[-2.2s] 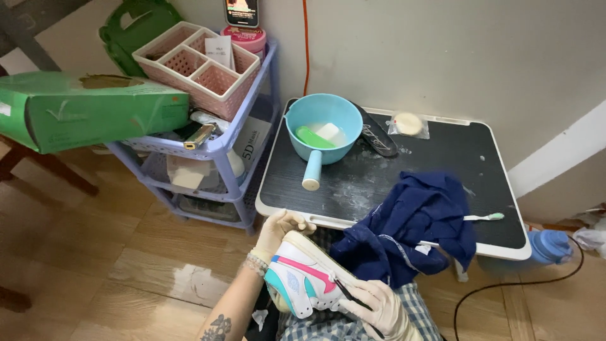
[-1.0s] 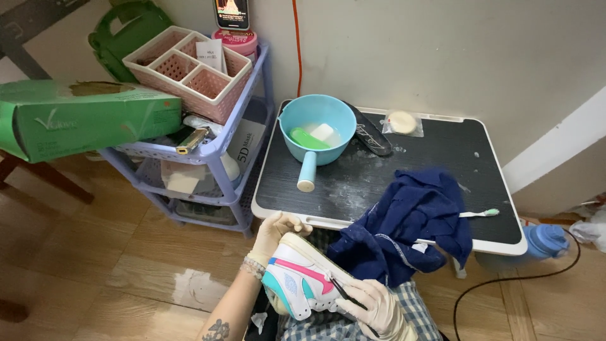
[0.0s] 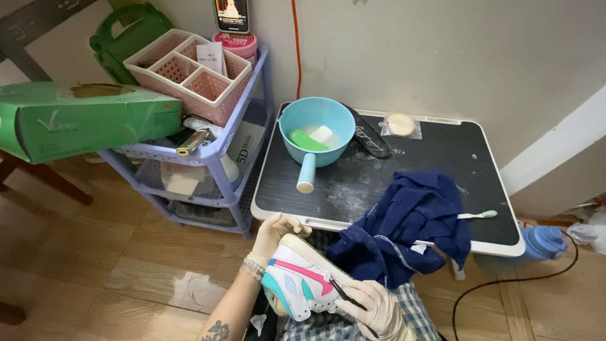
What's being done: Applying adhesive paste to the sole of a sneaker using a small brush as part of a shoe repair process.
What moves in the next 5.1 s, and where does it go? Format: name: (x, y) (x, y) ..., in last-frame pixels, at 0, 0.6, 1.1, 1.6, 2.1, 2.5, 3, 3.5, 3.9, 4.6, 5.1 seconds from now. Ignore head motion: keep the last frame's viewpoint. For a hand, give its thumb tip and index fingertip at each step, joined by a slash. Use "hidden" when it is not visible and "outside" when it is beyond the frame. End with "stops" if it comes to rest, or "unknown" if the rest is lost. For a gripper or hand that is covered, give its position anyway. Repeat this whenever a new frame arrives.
white sneaker with pink swoosh: (306, 278) (306, 278) (305, 277) (304, 276) (301, 279) (300, 277) (299, 277) (303, 279) (309, 282) (313, 290) (313, 294)
black tweezers: (350, 301) (350, 301) (350, 301) (350, 301) (345, 299) (339, 292) (334, 287) (337, 287) (343, 289) (349, 296) (351, 297)
left hand: (280, 214)/(295, 228) (281, 215)/(295, 229) (281, 215)/(295, 229) (280, 214)/(293, 227) (277, 215)/(293, 232) (272, 214)/(291, 227) (271, 213)/(290, 224) (286, 217)/(300, 230) (299, 228)/(313, 239) (307, 251)/(318, 253) (300, 258)/(314, 257)
right hand: (362, 315)/(339, 301) (364, 312)/(339, 301) (366, 308)/(340, 299) (362, 308)/(339, 299) (357, 317)/(336, 304) (354, 313)/(334, 300) (348, 305)/(333, 296) (354, 307)/(337, 300) (359, 310)/(345, 305) (360, 315)/(347, 308) (362, 322)/(344, 309)

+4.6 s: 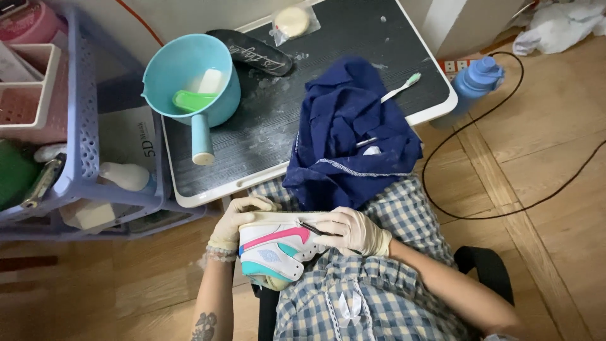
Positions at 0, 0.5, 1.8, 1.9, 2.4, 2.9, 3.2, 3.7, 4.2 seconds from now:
white sneaker with pink swoosh: (280, 242) (282, 246) (304, 228) (302, 229) (288, 237) (288, 238) (286, 240) (282, 239) (277, 238)
black tweezers: (315, 230) (315, 232) (350, 229) (346, 231) (331, 234) (329, 232) (308, 235) (321, 235) (331, 237)
small white cotton wad: (299, 222) (298, 224) (323, 211) (319, 214) (304, 220) (303, 220) (289, 229) (302, 226) (307, 227)
left hand: (256, 214)/(271, 207) (251, 224)/(270, 211) (260, 225)/(284, 189) (258, 213)/(280, 189) (253, 235)/(266, 200) (259, 228)/(267, 203) (263, 224)/(269, 201) (258, 226)/(269, 206) (255, 224)/(264, 207)
right hand: (331, 242)/(319, 240) (332, 249)/(314, 244) (349, 233)/(335, 235) (346, 237)/(333, 238) (336, 243)/(319, 241) (337, 247)/(320, 239) (331, 252)/(311, 246) (337, 243)/(320, 245) (352, 258)/(332, 247)

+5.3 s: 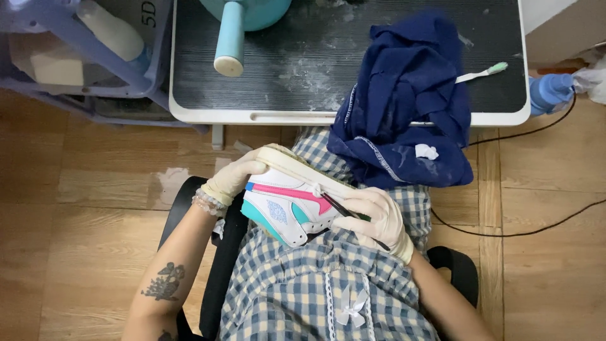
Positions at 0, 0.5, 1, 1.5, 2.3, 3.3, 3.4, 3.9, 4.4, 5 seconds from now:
white sneaker with pink swoosh: (294, 197) (292, 198) (292, 197) (292, 198) (298, 204) (307, 195) stops
black tweezers: (348, 215) (341, 216) (341, 216) (344, 217) (376, 203) (385, 240) (391, 236) (390, 242) (368, 269) (400, 273)
small white cotton wad: (317, 190) (310, 192) (311, 191) (311, 193) (326, 194) (327, 245) (325, 243) (323, 242) (325, 228) (318, 242)
left hand: (275, 170)/(286, 158) (276, 171)/(291, 156) (274, 169)/(292, 153) (275, 169)/(285, 159) (282, 181)/(293, 141) (323, 248)/(326, 244) (323, 247)/(322, 245) (319, 240)/(320, 240) (324, 252)/(325, 235) (317, 246)/(320, 239)
right hand: (356, 236)/(334, 223) (347, 226)/(328, 224) (348, 228)/(330, 223) (345, 227)/(329, 224) (360, 202)/(351, 196) (382, 249)/(368, 243) (392, 246)/(379, 239) (390, 250)/(372, 238) (363, 272)/(348, 263) (400, 289)/(384, 264)

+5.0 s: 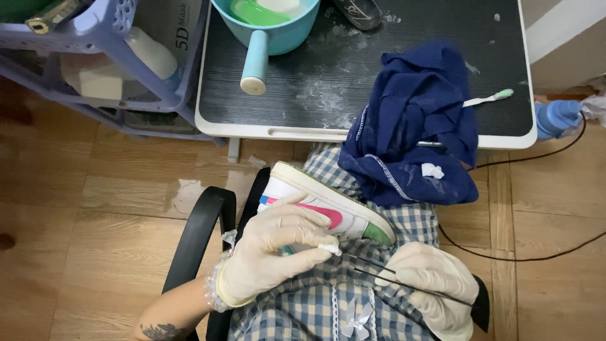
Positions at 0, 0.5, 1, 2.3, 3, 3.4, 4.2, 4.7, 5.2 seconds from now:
white sneaker with pink swoosh: (320, 206) (320, 206) (314, 213) (306, 209) stops
black tweezers: (409, 283) (407, 276) (387, 249) (410, 233) (374, 233) (385, 233) (404, 245) (392, 240) (374, 228)
small white cotton wad: (330, 249) (337, 256) (332, 217) (393, 234) (327, 205) (337, 209) (357, 220) (347, 213) (328, 202)
left hand: (329, 253)/(332, 247) (335, 261)/(336, 253) (309, 214)/(317, 173) (283, 179)/(304, 153) (285, 177)/(305, 148) stops
right hand: (409, 300)/(393, 274) (390, 284)/(385, 263) (373, 249)/(371, 235) (424, 228)/(412, 224) (357, 234)/(355, 221) (367, 231)/(363, 221) (384, 242)/(384, 229) (376, 238)/(371, 228) (358, 227)/(355, 217)

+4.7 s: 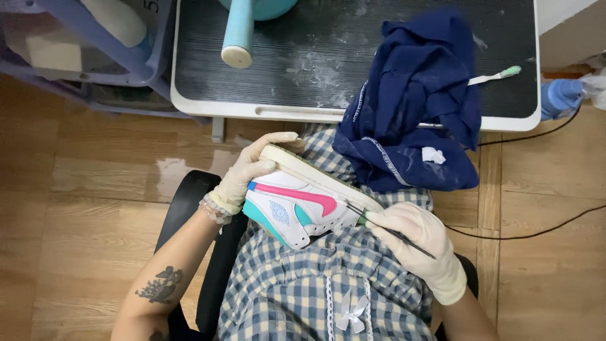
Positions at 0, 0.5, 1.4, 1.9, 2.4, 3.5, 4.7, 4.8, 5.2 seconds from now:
black tweezers: (390, 231) (372, 220) (385, 228) (373, 219) (385, 226) (380, 224) (377, 219) (371, 215) (392, 224)
small white cotton wad: (343, 203) (323, 191) (337, 199) (324, 192) (337, 199) (334, 196) (329, 194) (322, 190) (342, 201)
right hand: (374, 229)/(368, 218) (355, 219)/(353, 208) (367, 226)/(363, 216) (356, 218)/(354, 208) (369, 224)/(364, 211) (363, 223)/(359, 212) (359, 217)/(356, 206) (353, 214)/(349, 204) (372, 222)/(367, 211)

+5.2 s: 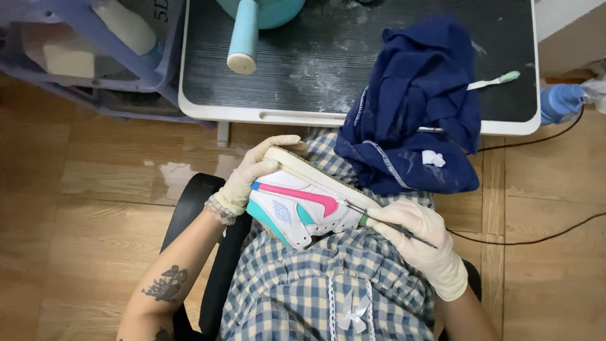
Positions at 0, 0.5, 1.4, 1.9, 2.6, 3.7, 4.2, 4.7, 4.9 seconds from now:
white sneaker with pink swoosh: (304, 197) (304, 197) (307, 197) (306, 198) (306, 199) (319, 203) (336, 192) (283, 227) (288, 222)
black tweezers: (392, 225) (377, 218) (396, 252) (394, 243) (394, 251) hidden hidden hidden (347, 231)
small white cotton wad: (343, 203) (329, 194) (351, 222) (351, 210) (351, 219) hidden hidden hidden (245, 207)
left hand: (276, 161)/(297, 134) (277, 161)/(298, 134) (278, 163)/(300, 138) (277, 163)/(299, 139) (277, 163)/(299, 139) (358, 167)/(373, 150) (403, 191)/(416, 181) (335, 150)/(352, 130) (290, 166)/(306, 143)
right hand: (372, 223)/(367, 212) (359, 219)/(356, 207) (374, 243)/(373, 230) (376, 238)/(376, 224) (373, 241)/(372, 228) unknown

